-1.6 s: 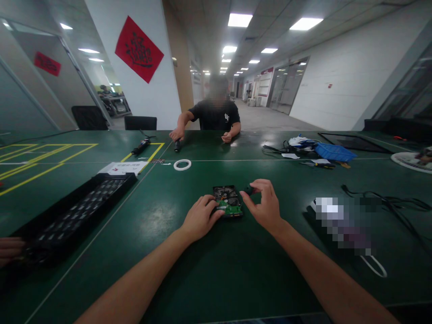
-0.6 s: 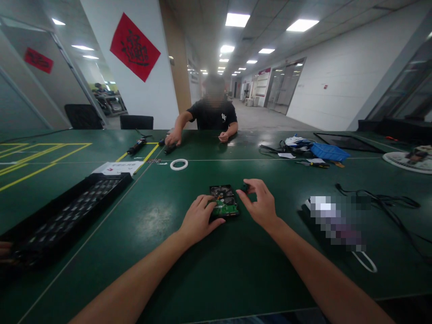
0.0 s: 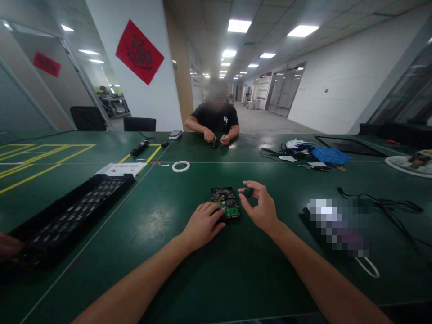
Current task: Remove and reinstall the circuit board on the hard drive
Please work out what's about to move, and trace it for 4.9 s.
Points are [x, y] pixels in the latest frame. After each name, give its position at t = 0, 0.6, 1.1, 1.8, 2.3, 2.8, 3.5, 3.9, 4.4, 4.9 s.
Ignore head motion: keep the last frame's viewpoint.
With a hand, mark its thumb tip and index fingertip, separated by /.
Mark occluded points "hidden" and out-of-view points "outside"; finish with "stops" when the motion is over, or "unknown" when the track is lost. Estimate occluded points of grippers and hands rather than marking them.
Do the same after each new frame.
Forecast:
black hard drive with green circuit board: [225, 203] [224, 204] [225, 203] [225, 203] [234, 218] [234, 218] [236, 219] [235, 218] [236, 212] [235, 214]
small screwdriver with dark green handle: [246, 193] [247, 195] [279, 189] [274, 191] [237, 203] [234, 202] [233, 199] [235, 198] [259, 199] [264, 181]
left hand: [224, 223]/[228, 211] [221, 225]/[227, 211] [223, 223]/[226, 211] [220, 220]/[219, 207] [222, 225]/[228, 214] [225, 227]/[231, 215] [226, 227]/[231, 215] [225, 226]/[231, 215] [225, 231]/[229, 211] [226, 235]/[227, 209]
right hand: [242, 196]/[246, 184] [240, 196]/[244, 185] [276, 187]/[275, 186] [270, 192]/[271, 194] [233, 206]/[232, 206] [230, 207]/[230, 207] [230, 209]/[230, 206] [233, 205]/[232, 204] [250, 199]/[255, 203] [262, 181]/[265, 171]

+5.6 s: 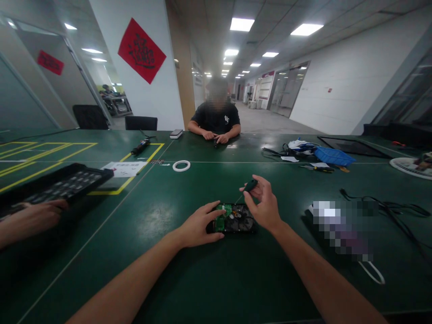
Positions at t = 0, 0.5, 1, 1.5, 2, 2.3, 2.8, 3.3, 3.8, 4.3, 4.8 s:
small screwdriver with dark green handle: [248, 187] [241, 193] [238, 190] [240, 192] [239, 191] [240, 190] [242, 188] [245, 196] [241, 191] stops
right hand: [247, 193]/[253, 176] [239, 199]/[242, 182] [236, 195]/[238, 179] [237, 194]/[239, 181] [236, 195]/[239, 182] [237, 194]/[241, 181] [240, 192]/[245, 179] [239, 196]/[239, 185] [237, 194]/[240, 182] stops

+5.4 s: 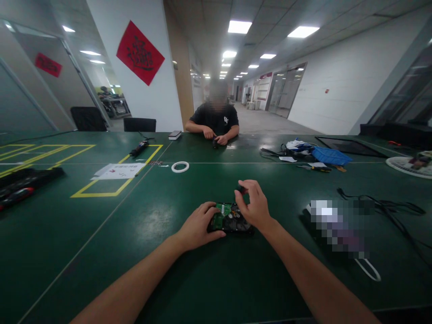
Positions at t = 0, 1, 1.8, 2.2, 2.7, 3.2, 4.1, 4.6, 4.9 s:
black hard drive with green circuit board: [230, 219] [232, 220] [235, 218] [236, 218] [229, 219] [232, 219] [232, 231] stops
small screwdriver with dark green handle: [241, 192] [240, 192] [274, 184] [268, 194] [265, 195] [260, 198] [246, 205] [244, 206] [259, 190]
left hand: [223, 235]/[222, 211] [228, 235]/[227, 214] [228, 234]/[229, 212] [230, 233]/[230, 212] [223, 231]/[225, 210] [249, 240]/[225, 208] [237, 264]/[231, 218] [226, 270]/[230, 217] [228, 268]/[231, 217]
right hand: [237, 192]/[239, 182] [232, 193]/[238, 183] [270, 185]/[267, 182] [264, 195]/[265, 194] [261, 197]/[261, 197] [254, 204]/[254, 205] [236, 212]/[236, 210] [234, 213]/[235, 209] [259, 178]/[255, 186]

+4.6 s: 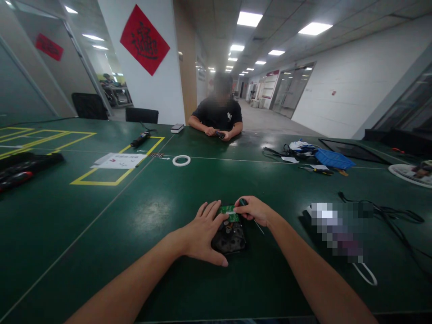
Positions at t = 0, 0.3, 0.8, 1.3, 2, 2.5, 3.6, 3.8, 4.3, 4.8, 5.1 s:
small screwdriver with dark green handle: [245, 204] [261, 189] [250, 194] [246, 192] stops
left hand: [225, 267]/[231, 215] [227, 265]/[232, 214] [228, 262]/[233, 214] [228, 260]/[233, 214] [228, 260]/[233, 214] [228, 262]/[233, 214] [233, 229]/[231, 214] [239, 222]/[238, 214] [252, 220]/[255, 223] stops
right hand: [234, 211]/[236, 207] [263, 177]/[257, 184] [254, 180]/[248, 190] [252, 180]/[244, 191] [254, 179]/[244, 189] [250, 183]/[241, 186] [252, 179]/[248, 181] [250, 179]/[245, 180] stops

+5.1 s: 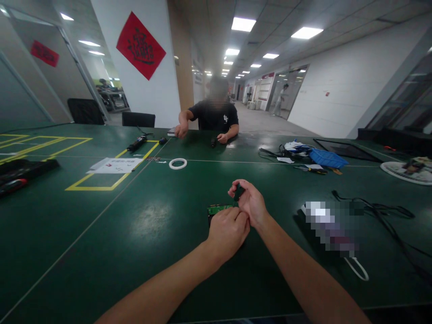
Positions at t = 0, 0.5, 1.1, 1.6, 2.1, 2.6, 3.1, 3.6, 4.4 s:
left hand: [245, 218]/[245, 222] [243, 217]/[244, 219] [223, 241]/[226, 214] [222, 241]/[225, 215] [230, 258]/[227, 214] stops
right hand: [241, 181]/[237, 182] [242, 180]/[238, 181] [244, 180]/[239, 182] [242, 185]/[236, 185] [241, 186]/[233, 190] [243, 184]/[233, 187] [242, 186]/[236, 192] [242, 186]/[238, 186] [242, 181]/[238, 185]

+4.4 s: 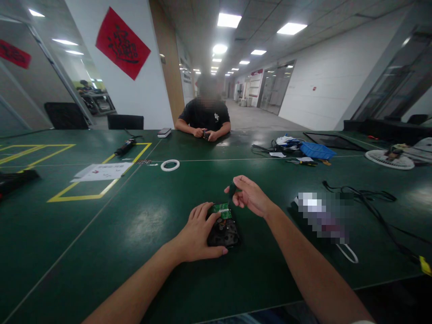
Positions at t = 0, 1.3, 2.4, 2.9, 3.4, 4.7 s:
black hard drive with green circuit board: [223, 226] [222, 221] [216, 212] stops
small screwdriver with dark green handle: [232, 192] [235, 186] [238, 190] [237, 193] [264, 186] [234, 201]
left hand: [225, 254]/[224, 214] [239, 234]/[226, 211] [220, 227]/[222, 208] stops
right hand: [234, 178]/[231, 183] [233, 189]/[233, 175] [231, 191]/[237, 180] [228, 192]/[233, 189] [260, 183]/[260, 183] [227, 203]/[228, 203]

